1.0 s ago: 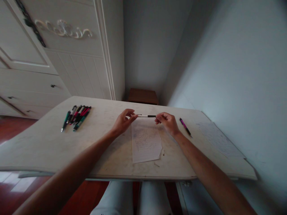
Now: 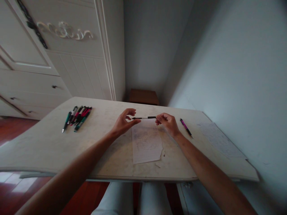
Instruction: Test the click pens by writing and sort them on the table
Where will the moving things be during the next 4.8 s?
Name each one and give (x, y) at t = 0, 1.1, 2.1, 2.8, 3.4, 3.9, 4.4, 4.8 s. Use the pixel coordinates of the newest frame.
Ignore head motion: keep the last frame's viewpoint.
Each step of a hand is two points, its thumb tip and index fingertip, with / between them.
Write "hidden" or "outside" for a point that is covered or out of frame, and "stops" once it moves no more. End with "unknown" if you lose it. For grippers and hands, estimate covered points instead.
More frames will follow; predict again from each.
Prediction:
white click pen with black grip: (146, 118) (147, 119) (146, 119) (148, 117) (146, 118) (124, 122) (128, 127) (129, 128)
left hand: (139, 119)/(136, 113) (139, 120)/(136, 122) (140, 121)/(138, 113) (139, 117)/(138, 121) (136, 114)/(137, 114) (126, 106)/(127, 112) (129, 113)/(128, 118) (128, 112)/(132, 115)
right hand: (157, 116)/(157, 120) (156, 116)/(157, 123) (156, 114)/(157, 124) (159, 114)/(159, 123) (156, 115)/(156, 127) (161, 112)/(156, 124) stops

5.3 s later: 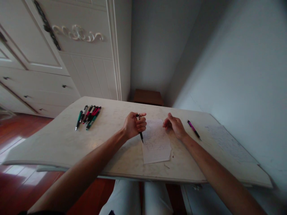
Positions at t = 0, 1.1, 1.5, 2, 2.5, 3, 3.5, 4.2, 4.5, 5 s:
white click pen with black grip: (140, 128) (141, 126) (140, 123) (140, 122) (149, 121) (170, 119) (167, 121) (165, 125) (165, 126) (167, 125)
small scribbled sheet of paper: (156, 141) (156, 140) (151, 129) (153, 126) stops
left hand: (140, 114)/(144, 114) (139, 111)/(146, 112) (135, 107)/(143, 110) (134, 108)/(139, 111) (147, 113)/(148, 109) (146, 117)/(147, 112) (148, 128)/(149, 125) (149, 127)/(147, 121) stops
right hand: (170, 113)/(165, 124) (162, 120)/(161, 126) (159, 123)/(157, 123) (158, 125)/(155, 120) (154, 128)/(152, 131) (160, 124)/(159, 123) (160, 125)/(160, 126) (159, 130)/(159, 131) (159, 132)/(160, 133) (161, 130)/(162, 132)

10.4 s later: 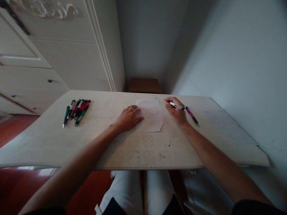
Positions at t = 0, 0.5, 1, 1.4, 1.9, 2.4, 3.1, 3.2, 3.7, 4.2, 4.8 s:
white click pen with black grip: (174, 105) (162, 103) (160, 107) (163, 107) (159, 108) (163, 103) (164, 114) (163, 114) (162, 114) (167, 109) (160, 116)
right hand: (167, 104)/(165, 102) (166, 106)/(162, 99) (161, 108)/(158, 107) (164, 106)/(163, 105) (159, 109)/(158, 110) (165, 103)/(165, 97) (153, 116)/(153, 116) (152, 117)/(153, 119) (152, 115)/(153, 118) (157, 110)/(157, 114) (150, 119)/(150, 121)

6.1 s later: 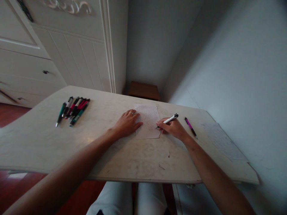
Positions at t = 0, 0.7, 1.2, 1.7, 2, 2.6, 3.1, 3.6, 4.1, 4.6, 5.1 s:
white click pen with black grip: (167, 121) (168, 121) (165, 124) (165, 124) (164, 126) (175, 116) (162, 117) (158, 121) (160, 116) (158, 118) (158, 119)
right hand: (156, 123)/(158, 127) (156, 122)/(157, 126) (155, 127)/(157, 132) (154, 126)/(156, 130) (154, 128)/(154, 131) (166, 114)/(166, 109) (163, 118)/(161, 111) (159, 123)/(158, 122) (163, 121)/(158, 114) (160, 120)/(156, 117) (159, 122)/(155, 121)

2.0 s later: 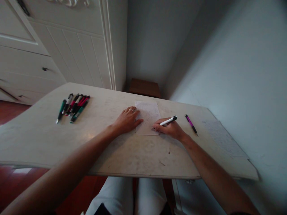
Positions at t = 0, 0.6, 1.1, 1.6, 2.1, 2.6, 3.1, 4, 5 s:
white click pen with black grip: (164, 123) (175, 113) (163, 114) (159, 118) (160, 113) (159, 115) (158, 116) (182, 108) (180, 112)
small scribbled sheet of paper: (148, 118) (148, 118) (148, 118) (148, 118) (148, 118) (148, 118) (148, 118) (148, 118) (151, 123)
left hand: (142, 120)/(140, 113) (142, 120)/(140, 114) (142, 120)/(139, 113) (142, 119)/(139, 113) (140, 118)/(139, 113) (140, 118)/(139, 113) (140, 118)/(139, 113) (143, 118)/(143, 116) (144, 121)/(145, 119)
right hand: (154, 125)/(155, 128) (167, 111)/(166, 106) (164, 115)/(162, 108) (160, 120)/(158, 119) (164, 118)/(159, 111) (160, 117)/(156, 114) (159, 119)/(156, 118) (180, 105)/(175, 102) (195, 100)/(182, 103)

